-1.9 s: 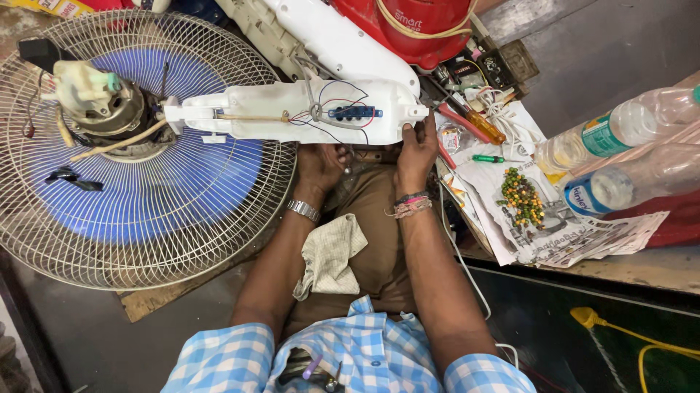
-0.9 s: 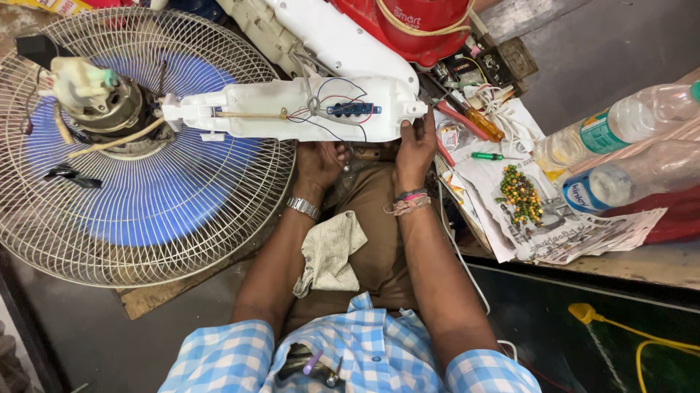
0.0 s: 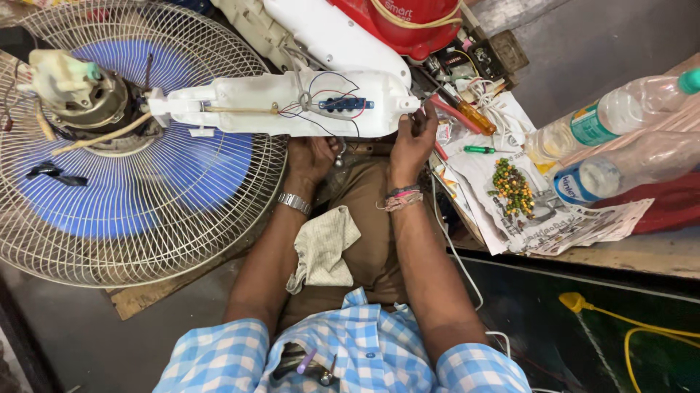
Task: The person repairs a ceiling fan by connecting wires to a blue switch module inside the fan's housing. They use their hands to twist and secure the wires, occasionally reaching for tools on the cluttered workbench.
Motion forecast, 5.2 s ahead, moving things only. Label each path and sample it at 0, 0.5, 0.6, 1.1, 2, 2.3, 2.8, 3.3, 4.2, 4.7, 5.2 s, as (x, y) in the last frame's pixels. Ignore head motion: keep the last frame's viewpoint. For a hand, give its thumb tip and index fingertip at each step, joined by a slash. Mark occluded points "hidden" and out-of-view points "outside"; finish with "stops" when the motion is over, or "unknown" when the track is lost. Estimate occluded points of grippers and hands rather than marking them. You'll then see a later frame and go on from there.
left hand: (299, 110)/(321, 113) (298, 108)/(325, 109) (299, 108)/(326, 109) (299, 108)/(327, 108) (305, 108)/(334, 111) (306, 106)/(334, 108) (302, 120)/(316, 118) (308, 123)/(317, 118) (306, 120)/(320, 115) (309, 118)/(322, 118) (313, 156)/(323, 152)
right hand: (405, 115)/(429, 98) (392, 109)/(375, 99) (386, 107)/(368, 99) (377, 108)/(362, 97) (405, 105)/(416, 89) (408, 109)/(417, 90) (401, 118)/(415, 90) stops

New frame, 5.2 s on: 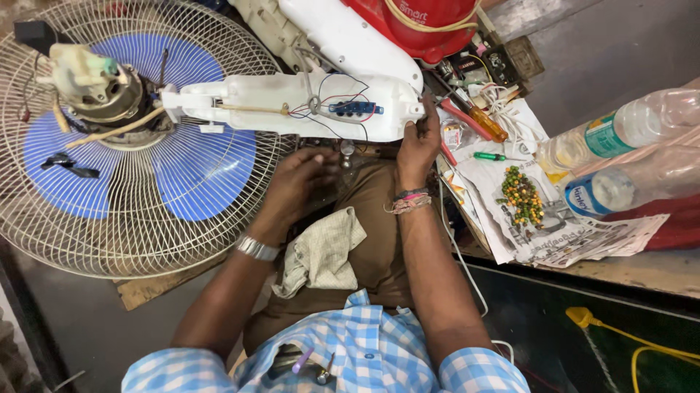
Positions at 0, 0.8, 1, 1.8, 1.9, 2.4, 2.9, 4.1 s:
off-white cloth rag: (323, 253) (323, 253) (323, 253) (323, 253) (323, 253) (323, 253) (337, 264) (358, 290)
left hand: (322, 156)/(332, 153) (331, 73)/(331, 68) (312, 60)/(314, 52) (321, 72)/(321, 62) (318, 71)/(320, 60) (340, 137)/(342, 123) (336, 276)/(353, 254) (265, 165)/(252, 174)

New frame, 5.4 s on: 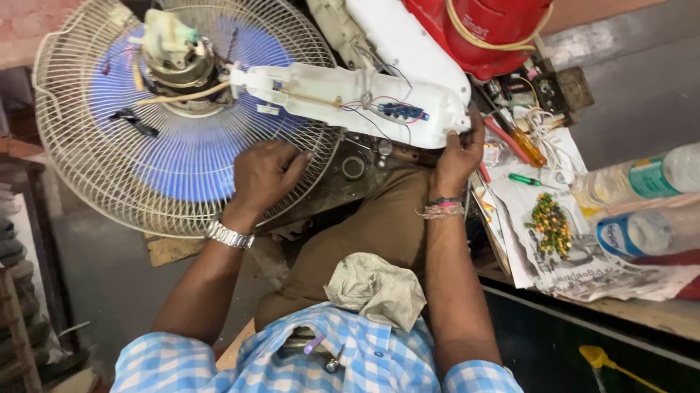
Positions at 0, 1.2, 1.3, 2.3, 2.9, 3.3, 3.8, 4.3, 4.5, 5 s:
off-white cloth rag: (376, 289) (376, 289) (376, 289) (376, 289) (376, 289) (386, 323) (423, 290) (428, 290) (418, 301) (363, 297)
white power cord with plug: (485, 296) (485, 296) (485, 296) (485, 296) (485, 296) (485, 296) (485, 296) (485, 296) (485, 296) (496, 333)
left hand: (309, 154)/(293, 162) (308, 154)/(290, 164) (309, 153)/(292, 163) (383, 241)/(367, 237) (381, 270)/(365, 261) (372, 275)/(367, 266) (379, 287)/(366, 279) (378, 292)/(370, 285) (374, 287)/(366, 277) (359, 250)/(368, 239)
right hand: (448, 135)/(471, 111) (450, 132)/(471, 109) (452, 133)/(474, 110) (464, 137)/(488, 129) (395, 229)/(396, 219) (372, 322)/(371, 306) (425, 280)/(419, 269) (433, 271)/(424, 260) (437, 284)/(433, 268) outside

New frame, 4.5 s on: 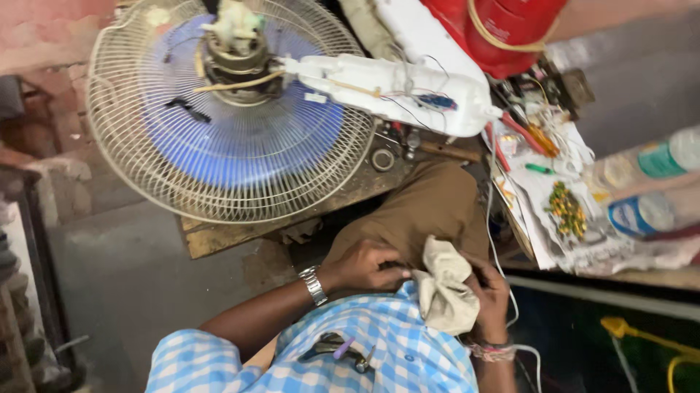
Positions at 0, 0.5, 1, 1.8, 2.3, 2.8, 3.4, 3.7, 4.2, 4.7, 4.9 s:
fan with blue blades and open white housing: (295, 70) (295, 70) (295, 70) (295, 70) (295, 70) (295, 70) (286, 86) stops
off-white cloth rag: (445, 287) (393, 286) stops
white power cord with plug: (504, 278) (528, 311) (522, 343) (514, 330) (508, 319) (503, 222) stops
left hand: (403, 275)/(393, 267) (387, 240)/(394, 230) (405, 281)/(434, 251) (371, 270)/(384, 248) (397, 243)/(399, 232) (419, 117)/(417, 98) (416, 129)/(401, 124) (411, 141)/(400, 137) (411, 142)/(401, 127) stops
right hand: (461, 271)/(456, 256) (671, 373)/(680, 370) outside unknown

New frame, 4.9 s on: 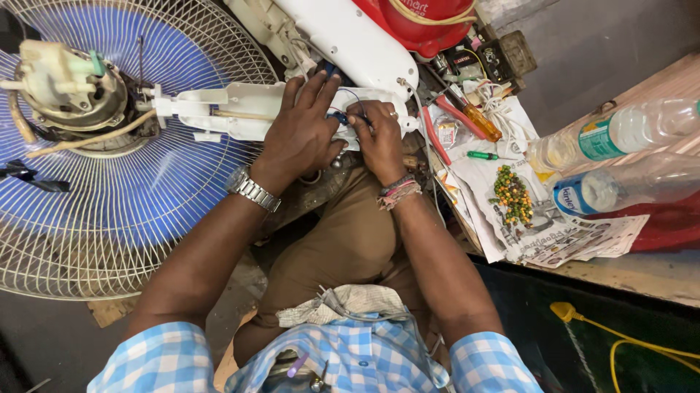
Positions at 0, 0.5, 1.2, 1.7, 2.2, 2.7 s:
off-white cloth rag: (345, 305) (345, 305) (345, 305) (317, 309) (402, 324) (361, 319)
white power cord with plug: (442, 221) (442, 221) (442, 221) (442, 221) (449, 315) (438, 310)
left hand: (340, 147)/(326, 128) (341, 145)/(327, 126) (340, 144)/(329, 123) (340, 145)/(346, 114) (354, 330)/(375, 309) (315, 320)/(324, 316)
right hand: (353, 117)/(353, 112) (351, 119)/(352, 112) (377, 206)/(382, 198) (352, 329)/(332, 304) (455, 346)/(464, 327) (451, 340)/(453, 324)

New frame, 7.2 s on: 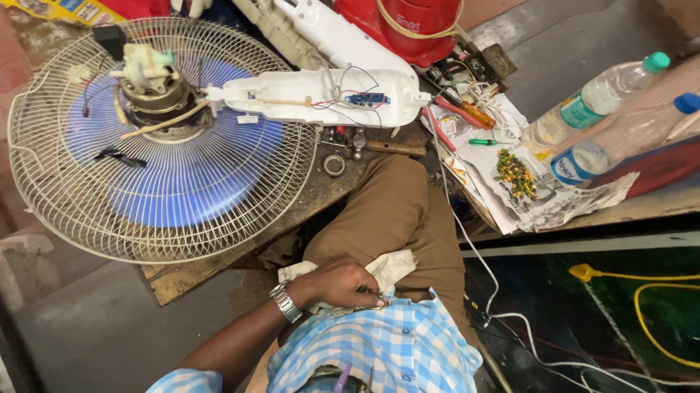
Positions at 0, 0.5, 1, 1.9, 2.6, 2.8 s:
fan with blue blades and open white housing: (221, 98) (221, 98) (221, 98) (208, 109) (207, 124) (210, 126)
white power cord with plug: hidden hidden (482, 274) (460, 209) stops
left hand: (378, 307)/(368, 299) (379, 306)/(372, 300) (379, 304)/(367, 299) (358, 95)/(353, 49) (349, 116)/(357, 82) (350, 114)/(358, 82)

